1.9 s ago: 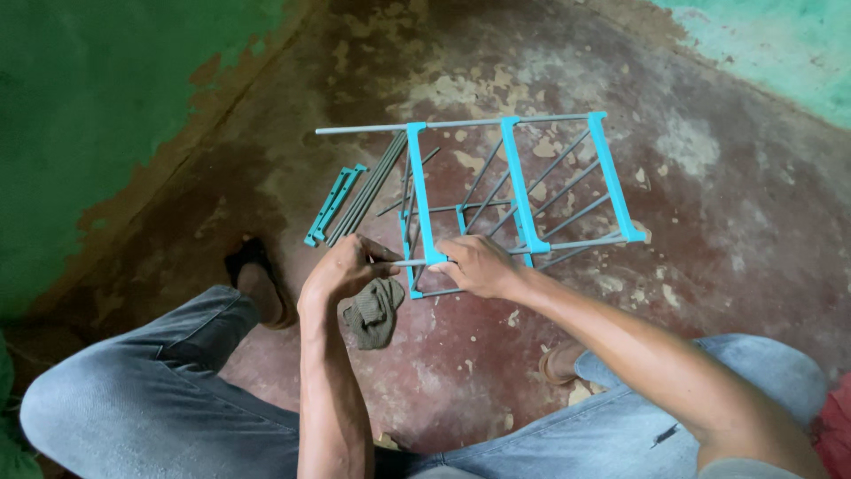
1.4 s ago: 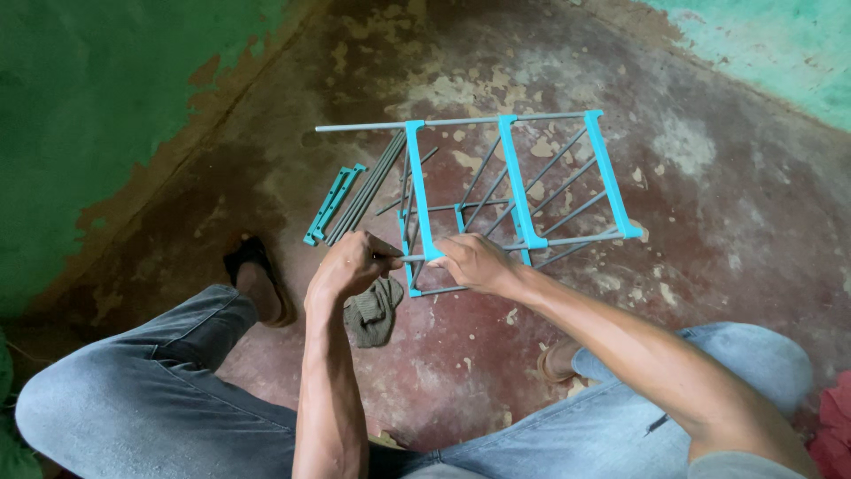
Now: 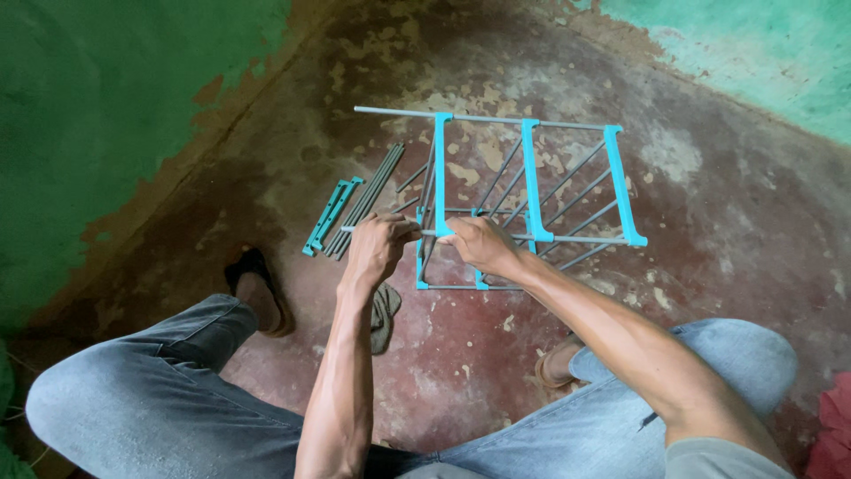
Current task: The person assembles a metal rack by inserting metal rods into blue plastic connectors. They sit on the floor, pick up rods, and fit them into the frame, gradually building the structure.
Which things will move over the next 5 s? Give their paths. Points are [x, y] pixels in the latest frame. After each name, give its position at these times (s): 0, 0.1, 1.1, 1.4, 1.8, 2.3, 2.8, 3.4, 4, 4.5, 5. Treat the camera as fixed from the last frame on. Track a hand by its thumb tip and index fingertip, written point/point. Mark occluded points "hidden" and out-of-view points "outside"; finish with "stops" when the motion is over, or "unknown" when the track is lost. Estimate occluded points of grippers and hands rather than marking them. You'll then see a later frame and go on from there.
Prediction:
metal rack with blue connectors: [521, 202] [521, 201] [523, 199] [525, 202] [522, 198] [518, 196] [516, 196] [516, 200] [525, 198] [512, 189] [546, 186]
short gray metal rod: [388, 232] [388, 231] [390, 232] [390, 233] [389, 235] [390, 235] [391, 234] [390, 236] [391, 222] [413, 144] [407, 222]
left hand: [415, 233]/[417, 229] [414, 231]/[416, 230] [430, 245]/[423, 231] [404, 246]/[409, 230] [398, 247]/[405, 233] [401, 242]/[409, 236] [416, 234]/[408, 241] [396, 211]/[381, 224] [329, 197]/[376, 198] [447, 197]/[449, 180] [460, 234]/[468, 217]
right hand: [446, 237]/[460, 235] [446, 237]/[459, 234] [447, 238]/[457, 233] [447, 240]/[457, 235] [446, 242]/[456, 239] [450, 240]/[453, 239] [447, 241]/[452, 239] [440, 244]/[450, 236] [444, 231]/[458, 233] [471, 189]/[468, 187] [467, 224]/[465, 224]

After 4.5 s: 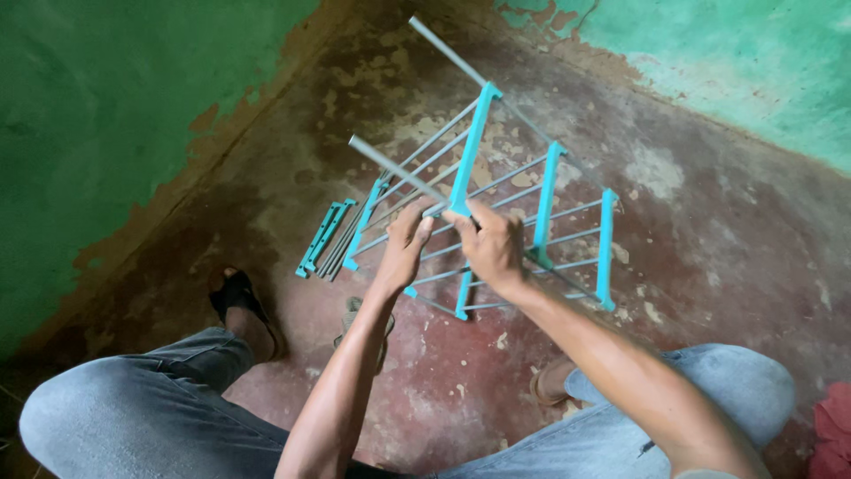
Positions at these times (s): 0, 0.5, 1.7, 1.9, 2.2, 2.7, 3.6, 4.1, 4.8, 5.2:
metal rack with blue connectors: [495, 213] [528, 208] [531, 219] [529, 218] [528, 220] [526, 213] [506, 264] [509, 259] [510, 250] [530, 283]
short gray metal rod: [398, 172] [393, 246] [426, 258] [425, 258] [419, 268] [420, 221] [379, 172] [396, 151] [400, 128] [408, 169]
left hand: [431, 221]/[434, 204] [447, 256]/[453, 239] [389, 308]/[382, 300] [380, 301]/[370, 294] [372, 299]/[362, 294] [406, 311]/[407, 299] [436, 277]/[418, 256] [421, 245]/[425, 253] [430, 254]/[419, 240] [438, 241]/[433, 253]
right hand: [454, 214]/[451, 212] [453, 247]/[450, 247] [477, 266]/[479, 238] [478, 265]/[480, 234] [466, 272]/[458, 235] [468, 234]/[462, 221] [429, 178]/[418, 158] [440, 318]/[445, 296] [483, 314]/[477, 305] [505, 243]/[503, 229]

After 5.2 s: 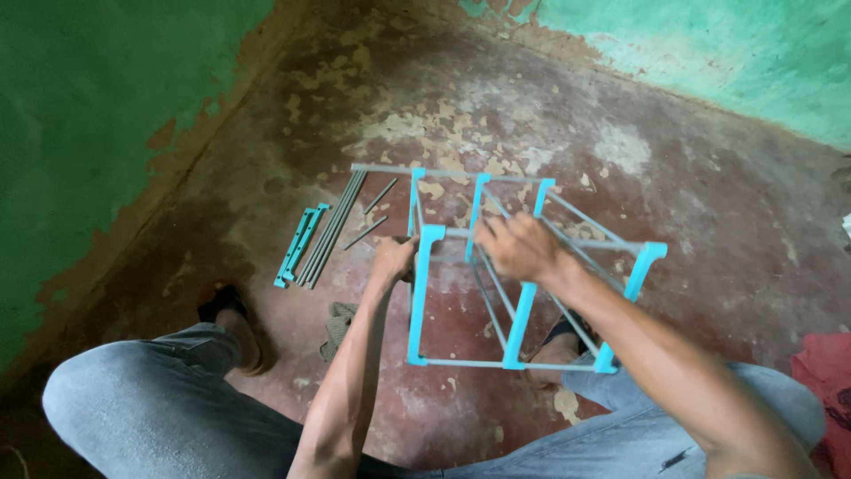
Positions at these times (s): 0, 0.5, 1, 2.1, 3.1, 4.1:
metal rack with blue connectors: [512, 273] [518, 269] [516, 241] [506, 229] [498, 228] [498, 226]
short gray metal rod: [382, 169] [384, 227] [388, 225] [378, 239] stops
left hand: [418, 238]/[415, 251] [415, 244]/[424, 268] [415, 244]/[435, 260] [416, 248]/[426, 249] [411, 271]/[409, 265] [407, 245]/[379, 231]
right hand: [484, 236]/[481, 221] [480, 201]/[464, 181] [476, 188]/[473, 153] [416, 230]/[425, 199] stops

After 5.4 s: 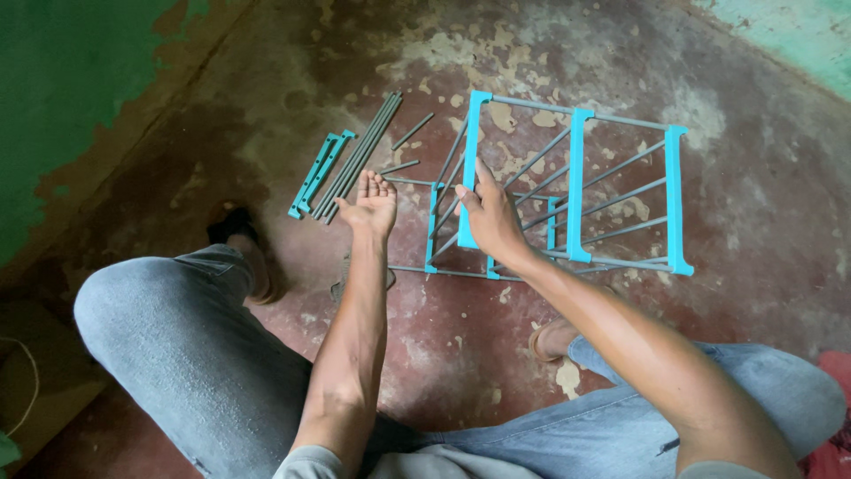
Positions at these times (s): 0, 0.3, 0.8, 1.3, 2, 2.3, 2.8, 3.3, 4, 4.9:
short gray metal rod: [396, 168] [396, 168] [396, 168] [399, 167] [372, 181] [371, 163] [496, 121] [486, 193] [427, 233] [412, 249]
left hand: [331, 198]/[367, 171] [353, 175]/[386, 169] [388, 191]/[386, 172] [392, 193]/[387, 179] [379, 194]/[368, 197] [381, 178]/[385, 183] [461, 157]/[470, 172] [468, 168]/[477, 157] [450, 214]/[461, 195] [445, 253]/[441, 257]
right hand: [459, 189]/[478, 155] [462, 190]/[480, 156] [466, 190]/[481, 153] [466, 196]/[484, 164] [467, 194]/[484, 163] [468, 184]/[480, 163] [482, 149]/[486, 124] [485, 207]/[495, 215] [470, 217]/[470, 203] [483, 250]/[480, 247]

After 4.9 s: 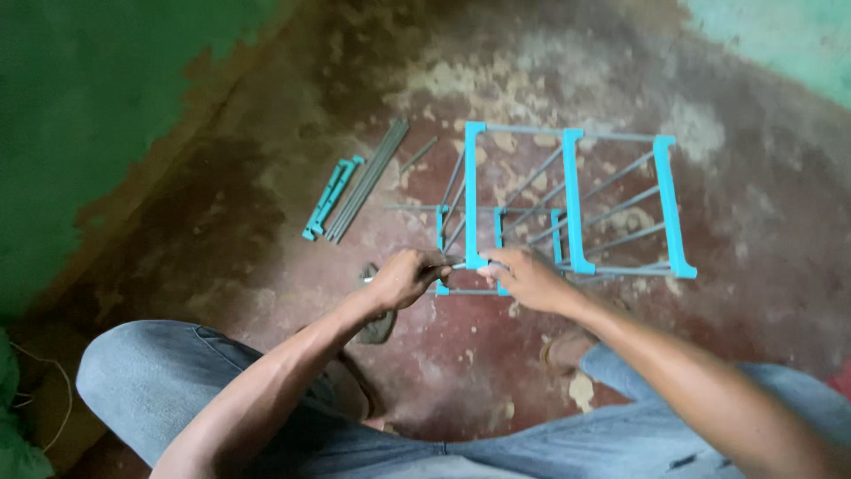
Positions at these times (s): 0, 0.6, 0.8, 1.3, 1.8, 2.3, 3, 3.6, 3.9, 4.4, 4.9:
left hand: [448, 274]/[444, 278] [451, 279]/[449, 282] [447, 279]/[447, 276] [446, 280]/[454, 272] [414, 279]/[424, 263] [415, 275]/[422, 268] [421, 269]/[427, 276] [419, 283]/[435, 258] [421, 278]/[439, 261] [434, 271]/[433, 270] [435, 271]/[432, 274]

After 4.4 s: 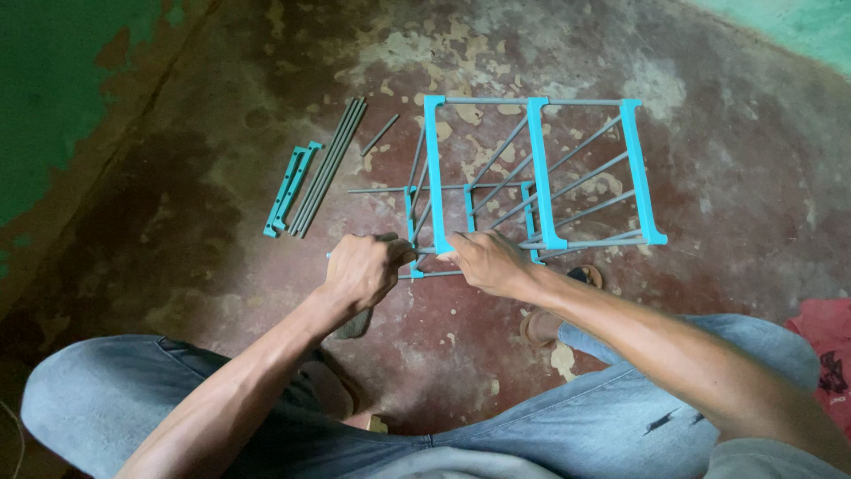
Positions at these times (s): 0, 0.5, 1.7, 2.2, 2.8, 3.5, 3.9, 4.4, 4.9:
metal rack with blue connectors: [528, 186] [525, 187] [525, 193] [532, 192] [535, 173] [533, 171] [538, 169] [546, 179] [558, 189]
short gray metal rod: [380, 134] [380, 134] [380, 134] [380, 134] [380, 134] [380, 134] [382, 168] [377, 236] [369, 185]
left hand: [408, 255]/[407, 255] [408, 256]/[407, 258] [270, 166]/[316, 180] [337, 217]/[328, 219] [380, 217]/[371, 189] [380, 188]/[375, 166] [361, 187]/[358, 185] [378, 252]/[371, 241] [336, 199]/[342, 201]
right hand: [461, 253]/[460, 250] [457, 254]/[459, 252] [449, 209]/[453, 176] [432, 232]/[426, 216] [437, 227]/[423, 219] [438, 228]/[428, 220] [435, 225]/[427, 219] [427, 226]/[429, 222] [422, 215]/[408, 168]

